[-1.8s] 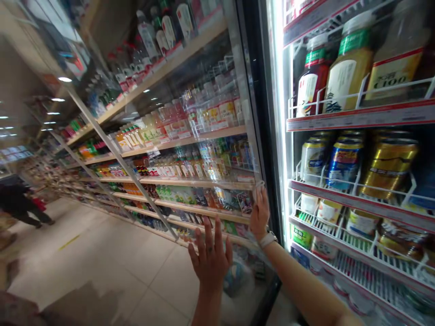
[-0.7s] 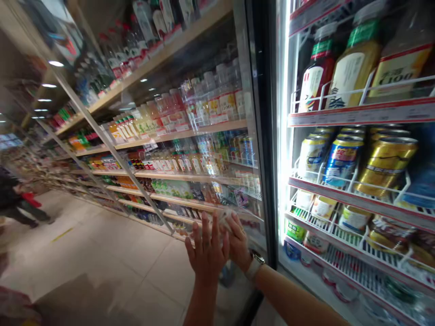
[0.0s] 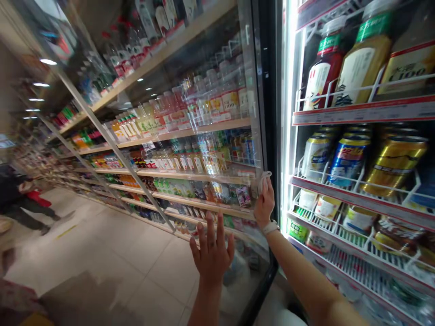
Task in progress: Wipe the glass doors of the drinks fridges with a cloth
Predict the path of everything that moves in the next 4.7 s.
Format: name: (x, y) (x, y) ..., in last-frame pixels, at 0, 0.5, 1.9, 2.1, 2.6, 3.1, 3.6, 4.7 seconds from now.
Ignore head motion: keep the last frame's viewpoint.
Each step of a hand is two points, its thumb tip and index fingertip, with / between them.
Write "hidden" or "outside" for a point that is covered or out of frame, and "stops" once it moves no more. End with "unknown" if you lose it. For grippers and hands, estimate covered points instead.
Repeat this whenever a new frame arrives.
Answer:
light grey cleaning cloth: (265, 184) (233, 220) (265, 185) (264, 187) (229, 222) (267, 182) (218, 222) (214, 227)
left hand: (229, 232)/(220, 217) (228, 232)/(219, 217) (229, 232)/(221, 216) (229, 232)/(221, 216) (227, 236)/(217, 217) (227, 234)/(218, 215) (222, 232)/(212, 214) (180, 249)/(160, 245)
right hand: (263, 194)/(264, 180) (233, 228)/(225, 224) (264, 197)/(259, 185) (263, 198)/(261, 185) (229, 229)/(220, 224) (264, 193)/(263, 178) (219, 238)/(209, 230) (212, 238)/(199, 228)

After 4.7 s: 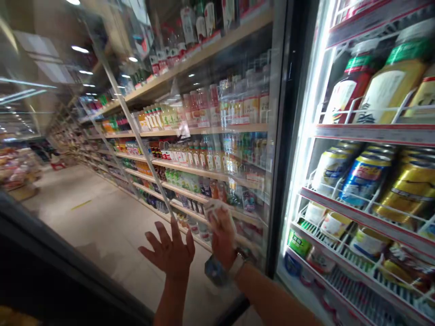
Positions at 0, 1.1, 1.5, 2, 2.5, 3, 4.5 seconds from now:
light grey cleaning cloth: (220, 217) (208, 246) (193, 176) (205, 240) (198, 226) (191, 202) (178, 216)
left hand: (187, 230)/(172, 221) (189, 235)/(175, 223) (187, 234)/(174, 219) (186, 229)/(176, 215) (187, 232)/(176, 216) (185, 243)/(169, 226) (190, 225)/(182, 214)
right hand: (216, 227)/(206, 215) (210, 252)/(201, 255) (203, 192)/(185, 188) (210, 241)/(200, 242) (205, 232)/(191, 234) (195, 225)/(188, 206) (193, 207)/(187, 191)

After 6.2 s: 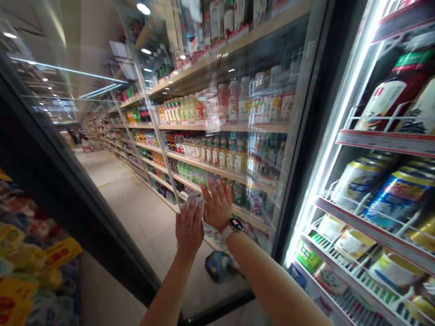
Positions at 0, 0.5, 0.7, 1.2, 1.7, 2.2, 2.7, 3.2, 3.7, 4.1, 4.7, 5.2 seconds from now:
light grey cleaning cloth: (194, 203) (132, 216) (195, 205) (140, 212) (112, 225) (198, 209) (175, 209) (124, 214) (185, 199) (220, 179) (174, 199) (148, 208)
left hand: (199, 217)/(201, 205) (152, 220)/(129, 210) (196, 220)/(197, 208) (160, 219)/(140, 209) (141, 228)/(120, 217) (197, 226)/(199, 211) (190, 221)/(181, 210) (150, 218)/(124, 209) (194, 213)/(191, 200) (222, 194)/(222, 179) (192, 209)/(180, 198) (170, 215)/(155, 204)
right hand: (203, 202)/(200, 185) (202, 203)/(199, 186) (203, 203)/(200, 185) (205, 204)/(201, 187) (206, 205)/(205, 189) (206, 205)/(204, 188) (206, 205)/(204, 189) (206, 204)/(203, 188) (229, 197)/(226, 180) (229, 191)/(227, 175) stops

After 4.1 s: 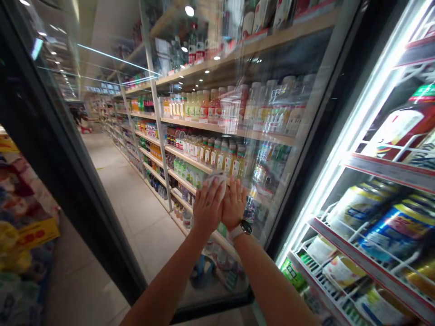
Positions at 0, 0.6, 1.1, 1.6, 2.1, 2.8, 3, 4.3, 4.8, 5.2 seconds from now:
light grey cleaning cloth: (215, 185) (163, 198) (132, 205) (192, 203) (199, 199) (184, 195) (213, 198) (194, 201) (150, 204) (205, 196)
left hand: (215, 201)/(217, 185) (180, 212)/(169, 199) (155, 215)/(140, 202) (192, 219)/(195, 206) (205, 213)/(204, 201) (198, 211)/(192, 197) (210, 214)/(218, 202) (202, 215)/(200, 202) (166, 217)/(160, 204) (208, 210)/(210, 198)

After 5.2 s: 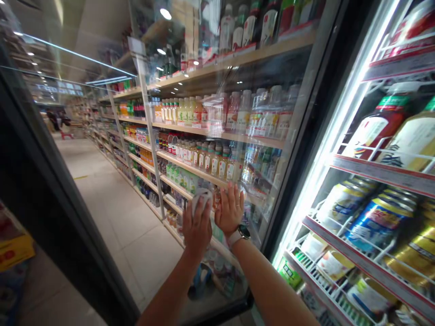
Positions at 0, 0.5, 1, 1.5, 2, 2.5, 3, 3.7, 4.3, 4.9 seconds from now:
light grey cleaning cloth: (203, 201) (142, 207) (193, 200) (187, 197) (144, 206) (204, 197) (166, 200) (138, 208) (183, 195) (207, 194)
left hand: (205, 215)/(207, 202) (160, 220)/(149, 206) (193, 215)/(198, 202) (199, 211)/(196, 198) (161, 216)/(152, 201) (203, 211)/(208, 200) (183, 211)/(176, 199) (161, 216)/(145, 204) (186, 211)/(189, 199) (210, 210)/(214, 198)

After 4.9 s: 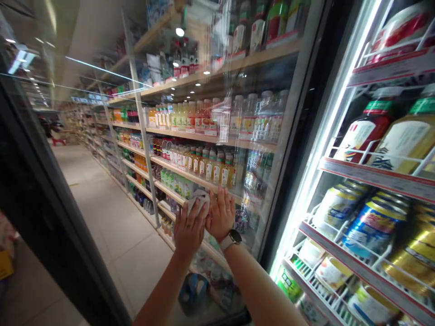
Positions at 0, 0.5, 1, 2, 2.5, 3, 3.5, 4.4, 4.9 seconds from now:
light grey cleaning cloth: (198, 202) (133, 217) (177, 209) (109, 231) (200, 204) (107, 224) (176, 196) (162, 200) (166, 198)
left hand: (202, 219)/(205, 206) (157, 226)/(140, 214) (178, 223)/(184, 212) (134, 238)/(120, 225) (202, 219)/(209, 206) (129, 229)/(105, 219) (176, 216)/(183, 201) (161, 219)/(168, 204) (177, 213)/(175, 197)

